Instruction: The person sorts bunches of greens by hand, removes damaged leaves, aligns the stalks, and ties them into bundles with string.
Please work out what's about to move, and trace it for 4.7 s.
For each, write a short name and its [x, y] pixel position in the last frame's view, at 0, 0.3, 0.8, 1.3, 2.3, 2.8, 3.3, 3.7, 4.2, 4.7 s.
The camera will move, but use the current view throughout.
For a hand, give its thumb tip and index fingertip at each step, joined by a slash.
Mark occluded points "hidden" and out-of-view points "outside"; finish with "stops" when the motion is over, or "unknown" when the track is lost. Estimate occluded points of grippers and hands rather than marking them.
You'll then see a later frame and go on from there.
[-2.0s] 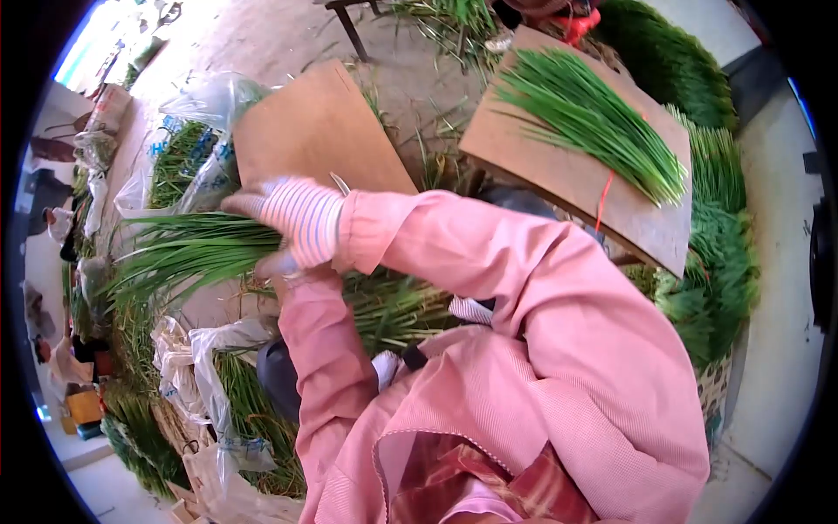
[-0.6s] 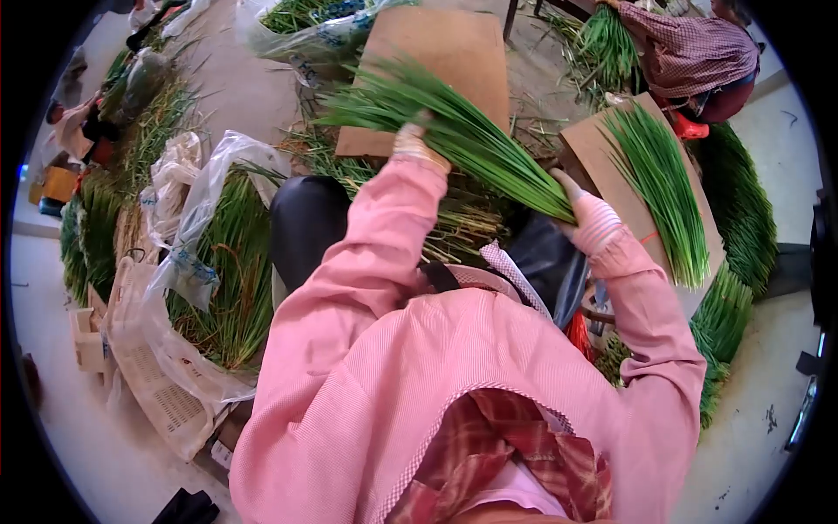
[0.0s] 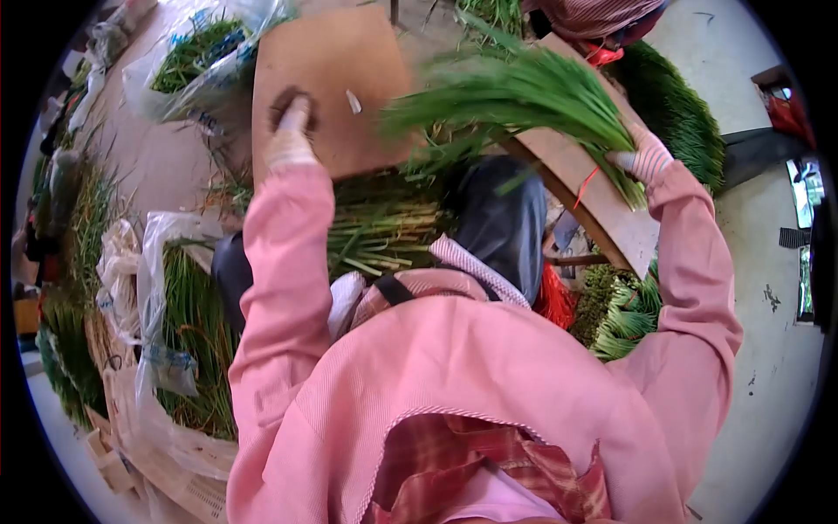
bunch of trimmed greens: [537, 94] outside [525, 151] [602, 119] [584, 117] [572, 111] [570, 109] [575, 124] [569, 128] [564, 124]
left hand: [302, 100]/[290, 90] [584, 201]/[591, 155] [531, 104]/[536, 107] [574, 32]/[537, 9] [618, 174]/[638, 145] [615, 174]/[637, 153] [608, 168]/[621, 135] [591, 104]/[591, 98] [573, 72]/[575, 67] [544, 48]/[535, 49]
right hand: [608, 158]/[603, 116] [611, 90]/[605, 53] [588, 214]/[590, 197] [641, 183]/[653, 161] [631, 135]/[638, 138] [622, 176]/[621, 139] [620, 178]/[624, 146] stops

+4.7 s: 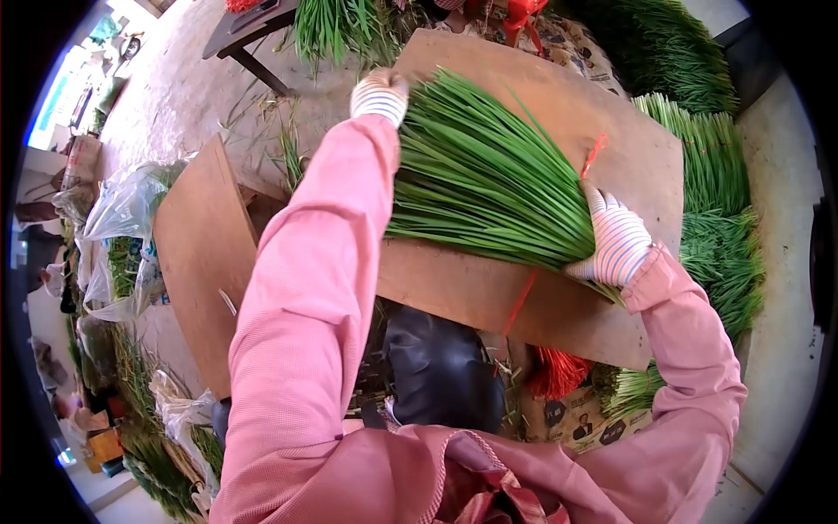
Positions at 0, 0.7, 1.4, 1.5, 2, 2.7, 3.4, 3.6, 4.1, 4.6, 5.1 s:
bunch of trimmed greens: [484, 177] [482, 180] [464, 226] [463, 240] [315, 393] stops
bunch of greens with withered leaves: hidden hidden hidden hidden hidden hidden hidden [271, 495] [284, 502] [289, 497] [246, 497]
clear plastic bag of greens: [186, 430] [186, 430] [186, 430] [186, 430] [186, 430] [186, 430] [186, 430] [186, 430] [267, 499] [279, 470] [261, 470]
left hand: [399, 75]/[394, 79] [397, 61]/[389, 55] [314, 397]/[311, 382] [319, 427]/[310, 404] [290, 466]/[286, 452] [234, 508]/[228, 502] [285, 503]/[280, 498] [289, 507]/[287, 509] outside outside outside
right hand: [576, 269]/[591, 184] [572, 267]/[587, 184] [569, 273]/[594, 175] [580, 263]/[606, 162] [667, 219]/[679, 197] [233, 402]/[223, 391] [214, 422]/[210, 416] [219, 476]/[214, 473] [289, 493]/[263, 496] [289, 487]/[270, 490] [241, 495]/[244, 490]

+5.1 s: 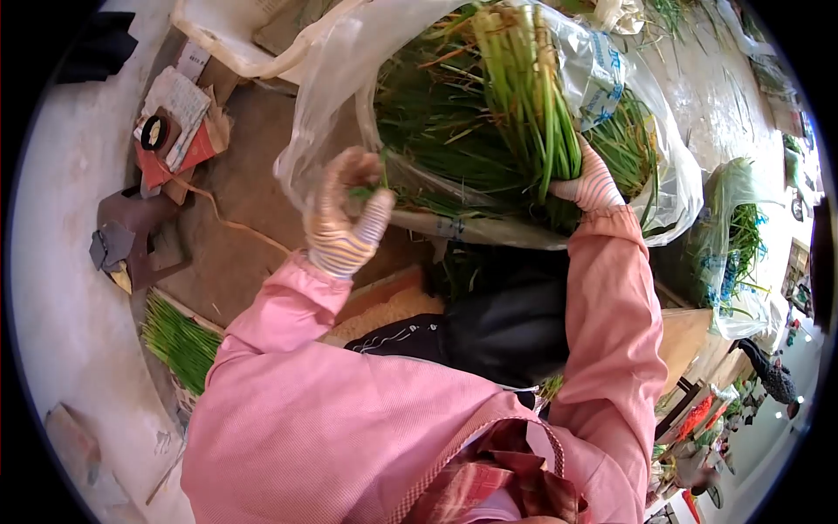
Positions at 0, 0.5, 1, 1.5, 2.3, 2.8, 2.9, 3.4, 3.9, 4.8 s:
bunch of greens with withered leaves: [530, 111] [482, 137] [468, 150] [644, 211] [683, 301] [738, 450] [710, 450] [633, 406] [629, 413] [696, 459]
left hand: [389, 198]/[357, 151] [441, 125]/[456, 107] [444, 170]/[474, 151] [662, 277]/[675, 230] [515, 228]/[529, 195] [636, 479]/[651, 458] [644, 447]/[642, 438] [590, 408]/[580, 414] [567, 429]/[591, 409] [610, 469]/[624, 466]
right hand: [556, 141]/[544, 128] [532, 199]/[544, 158] [472, 102]/[447, 53] [633, 250]/[706, 201] [754, 373]/[768, 345] unknown

